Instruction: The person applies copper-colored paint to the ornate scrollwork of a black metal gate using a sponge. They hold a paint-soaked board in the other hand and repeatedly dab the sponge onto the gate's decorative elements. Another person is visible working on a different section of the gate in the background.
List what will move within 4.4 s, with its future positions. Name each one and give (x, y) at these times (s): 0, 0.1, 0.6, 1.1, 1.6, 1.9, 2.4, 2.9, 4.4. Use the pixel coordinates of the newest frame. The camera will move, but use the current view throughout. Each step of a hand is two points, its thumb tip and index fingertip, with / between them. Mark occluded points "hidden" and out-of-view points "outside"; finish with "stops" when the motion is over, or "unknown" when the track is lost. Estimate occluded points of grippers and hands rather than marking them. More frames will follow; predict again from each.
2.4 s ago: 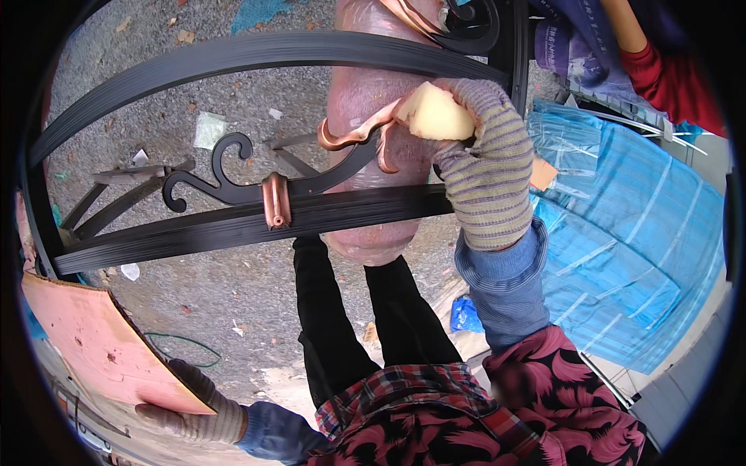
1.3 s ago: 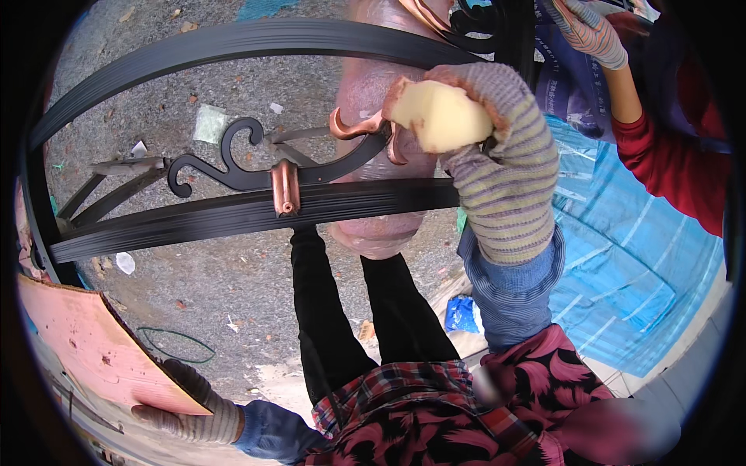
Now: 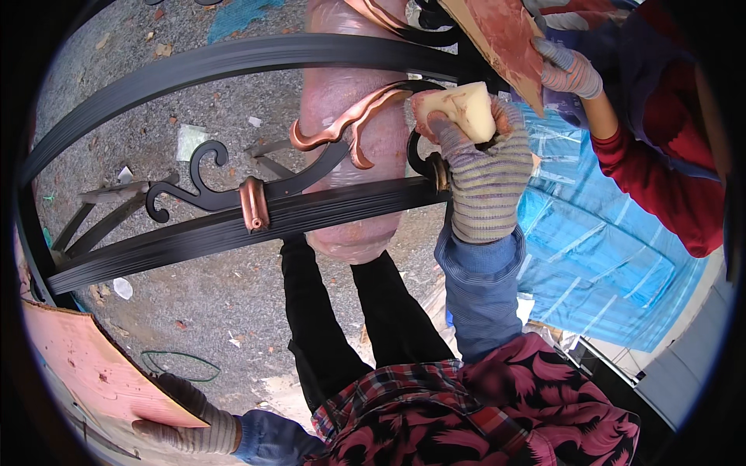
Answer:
yellow sponge: (455, 111) (441, 106) (432, 115) (425, 102) (471, 120) (470, 111) (476, 134) (454, 148) (413, 134)
copper-painted cardboard palette: (93, 369) (92, 369) (92, 373) (99, 379) (103, 382) (104, 385) (82, 399) hidden hidden
left hand: (143, 420)/(130, 386) (140, 416)/(130, 388) (141, 414)/(128, 394) (148, 420)/(135, 399) (148, 423)/(135, 399) (149, 419)/(135, 401) (147, 452)/(124, 433) unknown
right hand: (431, 119)/(461, 94) (417, 117)/(442, 88) (422, 132)/(430, 95) (400, 120)/(433, 92) (443, 130)/(474, 101) (448, 127)/(478, 100) (464, 147)/(479, 124) (445, 148)/(458, 142) (405, 122)/(415, 141)

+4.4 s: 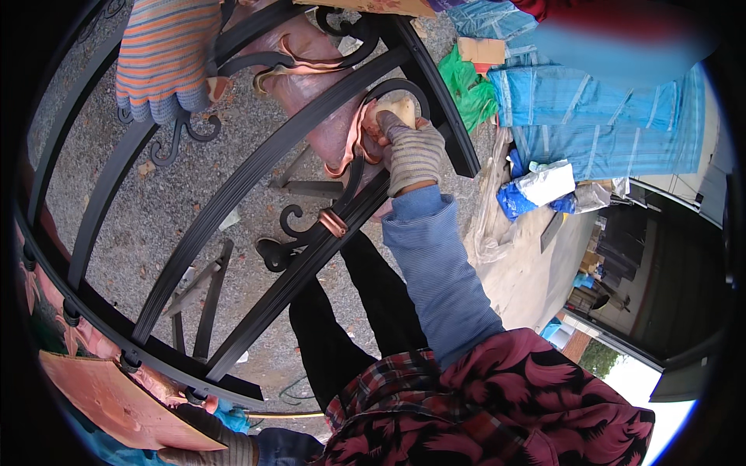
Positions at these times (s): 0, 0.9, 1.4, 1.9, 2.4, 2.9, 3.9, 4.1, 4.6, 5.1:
yellow sponge: (389, 114) (433, 120) (451, 115) (436, 112) (426, 108) (417, 124) (410, 115) (400, 121) (427, 110) (471, 202)
copper-painted cardboard palette: (119, 405) (128, 417) (217, 453) (362, 395) (431, 309) (435, 272) (446, 248) (446, 242) (445, 229) (440, 228)
left hand: (159, 435)/(151, 411) (173, 454)/(163, 429) outside/(248, 461) (409, 413)/(383, 399) (475, 346)/(446, 339) (477, 314)/(454, 304) (493, 288)/(470, 285) (491, 284)/(465, 274) (489, 270)/(460, 256) (483, 253)/(457, 241)
right hand: (380, 112)/(394, 116) (425, 124)/(441, 112) (450, 134)/(447, 98) (445, 130)/(427, 98) (437, 126)/(414, 92) (432, 136)/(401, 110) (423, 125)/(398, 107) (415, 124)/(389, 109) (442, 123)/(415, 99) (480, 201)/(468, 204)

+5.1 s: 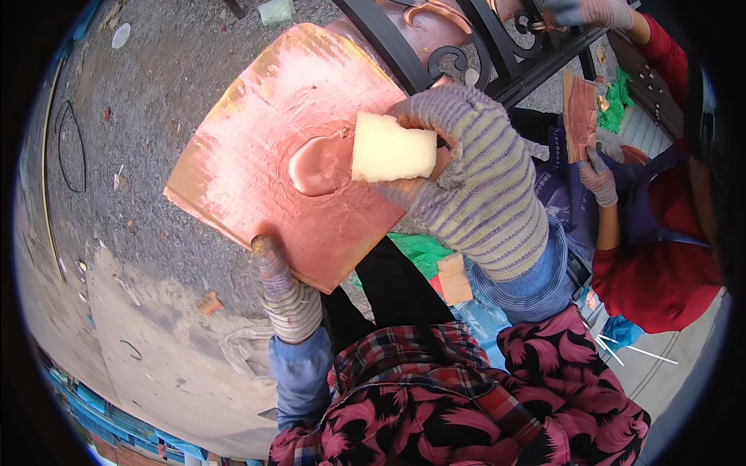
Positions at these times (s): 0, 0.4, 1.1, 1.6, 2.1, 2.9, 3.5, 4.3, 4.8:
yellow sponge: (393, 149) (337, 183) (477, 94) (488, 81) (453, 86) (465, 77) (454, 74) (447, 105) (540, 109)
copper-painted cardboard palette: (298, 155) (273, 153) (246, 174) (242, 184) (235, 194) (219, 195) (215, 198) (231, 192) (290, 174)
left hand: (260, 246)/(267, 212) (230, 244)/(246, 212) (193, 270)/(207, 232) (195, 278)/(203, 241) (192, 286)/(199, 247) (192, 289)/(179, 262) (210, 287)/(171, 275) (194, 289)/(199, 250) (239, 269)/(242, 224)
right hand: (385, 183)/(400, 128) (354, 189)/(345, 142) (470, 110)/(492, 76) (481, 100)/(499, 68) (452, 105)/(473, 71) (465, 90)/(483, 58) (454, 95)/(471, 58) (448, 111)/(464, 81) (516, 133)/(547, 85)

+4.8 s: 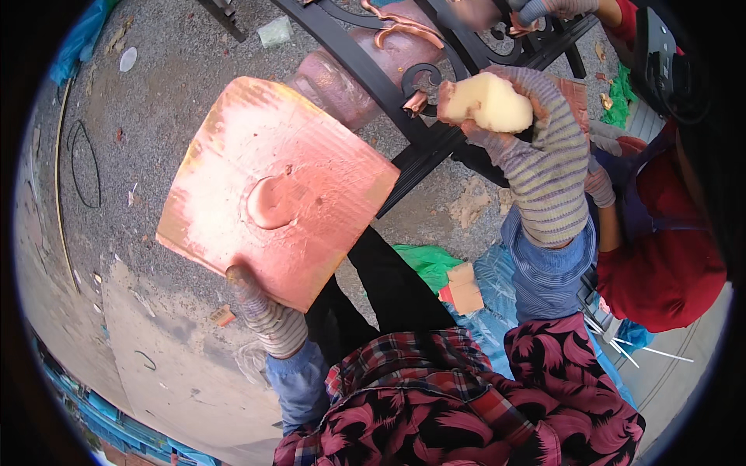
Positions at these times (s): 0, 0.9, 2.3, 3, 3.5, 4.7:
yellow sponge: (486, 103) (419, 142) (506, 58) (560, 72) (527, 32) (533, 22)
copper-painted cardboard palette: (275, 192) (236, 192) (214, 203) (207, 186) (202, 179) (196, 177)
left hand: (232, 274)/(239, 238) (196, 278)/(213, 234) (188, 292)/(201, 251) (179, 274)/(181, 243) (184, 260)/(179, 238) (197, 273)/(169, 251)
right hand: (465, 131)/(490, 78) (410, 156)/(424, 100) (490, 72)/(518, 53) (549, 75)/(566, 67) (516, 39)/(539, 24) (519, 29)/(542, 16)

